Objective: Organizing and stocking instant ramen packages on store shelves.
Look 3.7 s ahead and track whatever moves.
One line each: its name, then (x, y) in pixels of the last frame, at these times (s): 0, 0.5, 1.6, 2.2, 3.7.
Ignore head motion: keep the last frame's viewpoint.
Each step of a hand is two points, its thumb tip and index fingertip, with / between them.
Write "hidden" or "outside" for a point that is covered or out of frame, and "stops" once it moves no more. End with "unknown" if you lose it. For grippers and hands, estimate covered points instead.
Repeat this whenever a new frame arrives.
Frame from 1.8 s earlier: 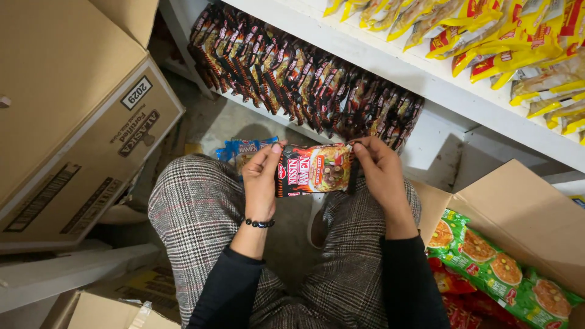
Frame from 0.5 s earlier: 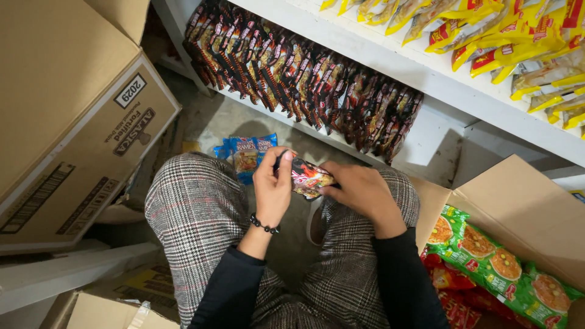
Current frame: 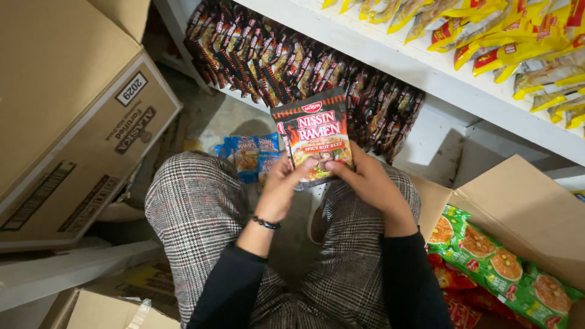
black and red Nissin ramen pack: (315, 137) (314, 139) (411, 143) (409, 145) hidden
left hand: (304, 159)/(294, 141) (320, 175)/(318, 160) (409, 146)/(404, 136) (405, 134)/(400, 139) (451, 287)/(483, 274)
right hand: (328, 166)/(332, 149) (341, 158)/(335, 151) (408, 152)/(419, 142) (377, 152)/(397, 137) (491, 295)/(493, 297)

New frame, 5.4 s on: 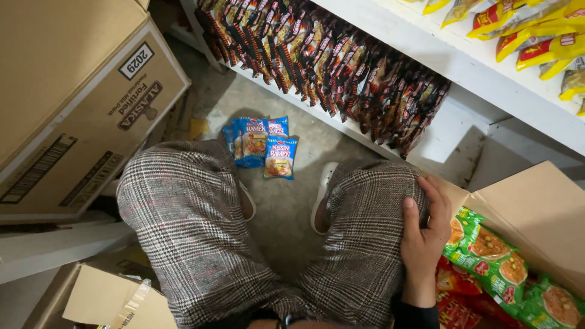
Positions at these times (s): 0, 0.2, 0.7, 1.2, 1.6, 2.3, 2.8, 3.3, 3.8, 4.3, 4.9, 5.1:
bunch of blue Nissin ramen packs: (280, 157) (280, 157) (280, 157) (282, 154) (285, 154) (292, 144) (278, 139) (282, 144) (298, 174) (353, 195) (466, 188) (452, 186)
left hand: outside/(407, 324) (413, 294)/(419, 276) (362, 248)/(356, 191) (266, 183)/(269, 181) (274, 170)/(268, 167) (287, 156)/(275, 145) (277, 151)/(251, 142) (277, 150)/(260, 145) (295, 167)/(290, 164) (352, 187)/(352, 189) (470, 194)/(464, 188) (451, 181)/(444, 181)
right hand: (409, 199)/(421, 181) (409, 201)/(420, 184) (410, 203)/(422, 185) (271, 137)/(268, 128) (297, 175)/(298, 165) (294, 154)/(294, 161) (281, 154)/(285, 146) (290, 143)/(285, 144) (302, 181)/(308, 172) (361, 196)/(361, 187) (453, 192)/(485, 199) (441, 186)/(472, 191)

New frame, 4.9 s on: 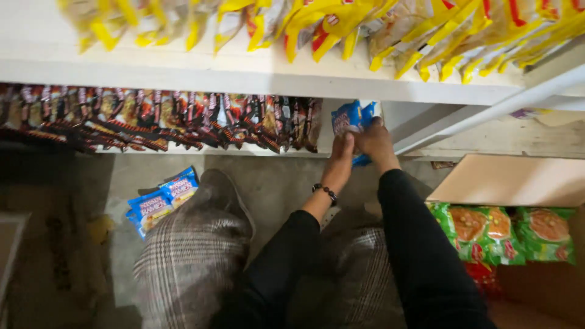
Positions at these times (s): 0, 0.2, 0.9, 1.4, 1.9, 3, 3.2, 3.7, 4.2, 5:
bunch of blue Nissin ramen packs: (354, 123) (348, 123) (334, 124) (341, 117) stops
bunch of blue Nissin ramen packs: (162, 203) (162, 203) (162, 203) (162, 203) (159, 192) (173, 198) (177, 197) (170, 179) (285, 117) (382, 129)
left hand: (347, 135)/(347, 127) (336, 126)/(337, 125) (328, 125)/(326, 118) (227, 241)/(218, 217) (145, 220)/(147, 218) (173, 209)/(138, 222) (179, 210)/(166, 216) (177, 204)/(132, 182) (290, 131)/(257, 101) (391, 139)/(374, 122)
right hand: (345, 133)/(375, 122) (338, 129)/(366, 118) (340, 129)/(346, 118) (244, 133)/(246, 129) (198, 179)/(195, 177) (190, 202)/(187, 191) (197, 201)/(191, 189) (202, 182)/(192, 176) (322, 114)/(310, 111) (407, 131)/(406, 135)

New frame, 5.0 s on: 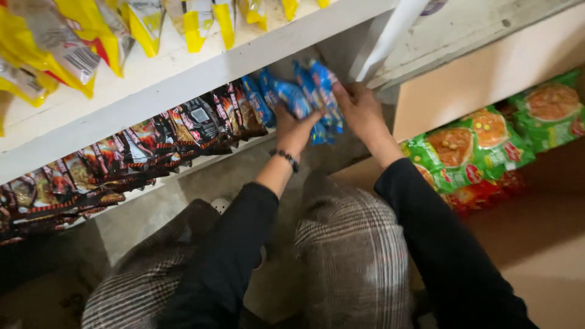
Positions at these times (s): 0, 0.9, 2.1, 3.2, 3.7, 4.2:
bunch of blue Nissin ramen packs: (309, 99) (317, 116) (294, 89) stops
open cardboard box of noodles: (498, 178) (498, 178) (498, 178) (498, 178) (530, 201) (462, 199)
left hand: (321, 107)/(299, 93) (307, 121)/(307, 98) (204, 202)/(187, 209) (203, 201)/(188, 203) (194, 199)/(181, 202) (193, 208)/(181, 216)
right hand: (338, 88)/(343, 89) (319, 96)/(321, 90) (229, 243)/(242, 207) (206, 235)/(218, 221) (387, 178)/(407, 162) (369, 198)/(377, 179)

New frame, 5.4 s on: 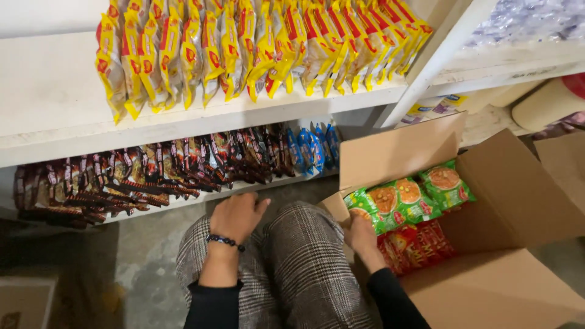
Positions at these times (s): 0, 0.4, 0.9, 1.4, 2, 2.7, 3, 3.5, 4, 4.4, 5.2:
open cardboard box of noodles: (439, 228) (429, 215) (447, 216) stops
bunch of green noodle packs: (375, 207) (375, 207) (375, 207) (380, 198) (386, 194) (385, 196) (403, 207) (375, 215) (371, 221) (372, 225) (364, 200)
left hand: (268, 200)/(253, 207) (273, 199)/(261, 203) (394, 198)/(393, 194) (378, 221)/(379, 199) (382, 211)/(379, 189) (387, 196)/(382, 190) (385, 186)/(349, 178) (358, 183)/(363, 180) (335, 184)/(346, 188) (350, 187)/(350, 185) (367, 193)/(346, 176)
right hand: (340, 224)/(349, 214) (325, 212)/(339, 207) (390, 209)/(386, 210) (390, 213)/(404, 205) (394, 207)/(405, 200) (378, 213)/(403, 195) (410, 211)/(426, 202) (386, 207)/(396, 185) (419, 212)/(389, 194) (426, 207)/(398, 193) (402, 204)/(367, 188)

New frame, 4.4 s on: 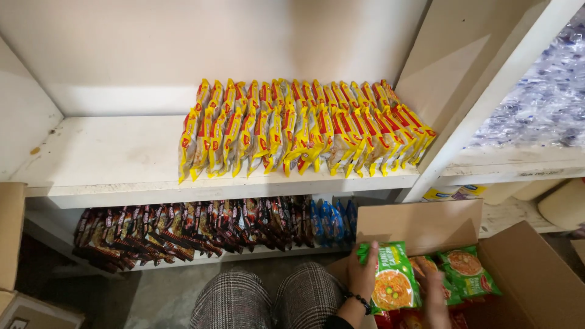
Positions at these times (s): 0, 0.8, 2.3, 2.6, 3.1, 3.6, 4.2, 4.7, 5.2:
bunch of blue Nissin ramen packs: (344, 220) (344, 220) (344, 220) (344, 220) (344, 220) (344, 220) (348, 223) (362, 225) (362, 225)
bunch of green noodle packs: (390, 279) (382, 253) (371, 218) (371, 210) (431, 268) (421, 295) stops
left hand: (371, 244)/(371, 244) (385, 246)/(367, 231) (360, 214)/(349, 218) (357, 214)/(351, 211) (359, 240)/(355, 256) (323, 227)/(311, 220) (327, 230)/(314, 222) (313, 232)/(309, 228) (310, 232)/(308, 228)
right hand: (445, 274)/(418, 260) (420, 266)/(387, 249) (372, 223)/(384, 205) (367, 219)/(382, 202) (444, 284)/(455, 265) (374, 244)/(377, 232) (327, 234)/(338, 225) (325, 242)/(329, 235) (323, 226)/(326, 226)

